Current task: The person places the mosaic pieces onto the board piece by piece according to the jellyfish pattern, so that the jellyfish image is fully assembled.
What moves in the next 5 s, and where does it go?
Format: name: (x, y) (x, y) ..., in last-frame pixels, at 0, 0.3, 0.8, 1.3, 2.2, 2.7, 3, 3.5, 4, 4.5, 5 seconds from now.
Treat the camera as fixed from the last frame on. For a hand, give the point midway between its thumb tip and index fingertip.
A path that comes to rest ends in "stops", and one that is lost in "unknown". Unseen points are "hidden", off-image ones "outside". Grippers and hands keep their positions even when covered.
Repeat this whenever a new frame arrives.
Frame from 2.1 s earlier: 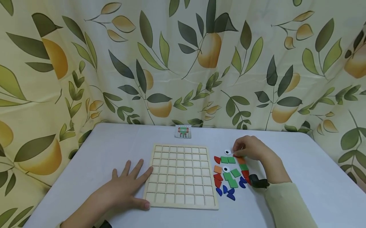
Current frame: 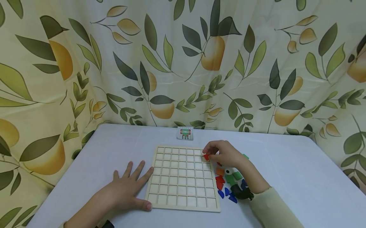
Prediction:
red quarter-circle tile: (206, 157) (203, 157) (201, 159) (201, 159) (198, 159) stops
green square tile: (226, 162) (226, 162) (226, 162) (226, 162) (226, 162) (226, 162) (226, 162) (226, 162) (223, 162) (212, 160) (198, 155)
right hand: (212, 155) (209, 157) (207, 159) (208, 158) (211, 158) (229, 160) (231, 161) (234, 163) (231, 160) (221, 158) (206, 153)

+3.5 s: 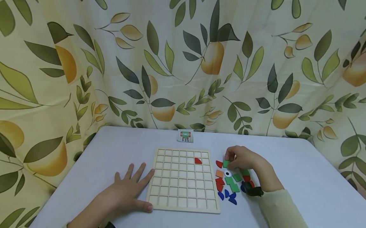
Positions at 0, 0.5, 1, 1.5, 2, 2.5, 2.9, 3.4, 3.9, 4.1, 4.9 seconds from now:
green square tile: (226, 164) (223, 164) (212, 162) (198, 156) (190, 158) stops
right hand: (234, 165) (230, 162) (221, 160) (206, 155) (198, 156) (198, 159) (202, 156) (219, 154) (232, 162) (235, 163) (238, 166)

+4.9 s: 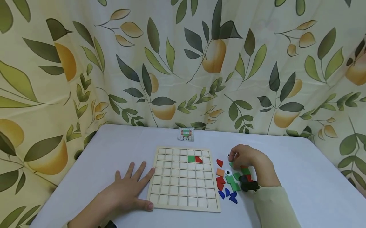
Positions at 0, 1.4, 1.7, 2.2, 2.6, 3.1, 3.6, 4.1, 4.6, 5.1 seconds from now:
green square tile: (232, 165) (213, 159) (205, 156) (195, 158) (185, 157) stops
right hand: (238, 165) (218, 156) (212, 154) (203, 156) (193, 154) (191, 156) (207, 152) (232, 150) (247, 157) (246, 159)

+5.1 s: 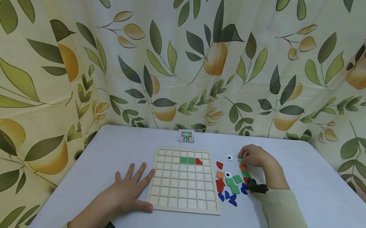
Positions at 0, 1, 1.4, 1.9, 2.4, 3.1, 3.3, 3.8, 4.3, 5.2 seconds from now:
green square tile: (241, 160) (227, 154) (213, 154) (193, 153) (178, 157) (174, 159) stops
right hand: (246, 161) (231, 152) (219, 151) (200, 152) (186, 155) (182, 159) (183, 157) (216, 149) (223, 164) (220, 157)

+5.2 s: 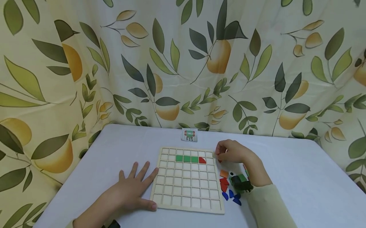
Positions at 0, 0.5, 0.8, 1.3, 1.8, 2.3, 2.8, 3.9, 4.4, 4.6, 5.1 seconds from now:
red quarter-circle tile: (220, 160) (212, 156) (203, 157) (187, 156) (175, 157) (172, 158) stops
right hand: (223, 156) (218, 152) (210, 153) (193, 154) (182, 156) (178, 156) (178, 160) (237, 156) (250, 166) stops

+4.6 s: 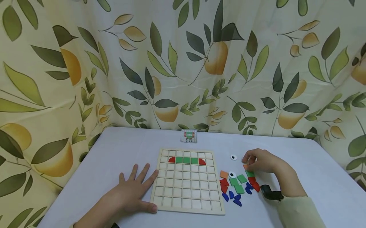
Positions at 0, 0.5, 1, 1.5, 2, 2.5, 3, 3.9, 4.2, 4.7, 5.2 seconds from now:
orange square tile: (246, 167) (246, 166) (237, 161) (224, 163) (208, 163) (203, 166) stops
red quarter-circle tile: (224, 183) (224, 183) (224, 183) (224, 183) (224, 183) (224, 183) (224, 183) (224, 183) (222, 180) (221, 178) (212, 169)
right hand: (251, 166) (251, 166) (242, 159) (229, 161) (213, 162) (209, 164) (208, 166) (226, 176) (228, 179) (228, 179) (218, 170)

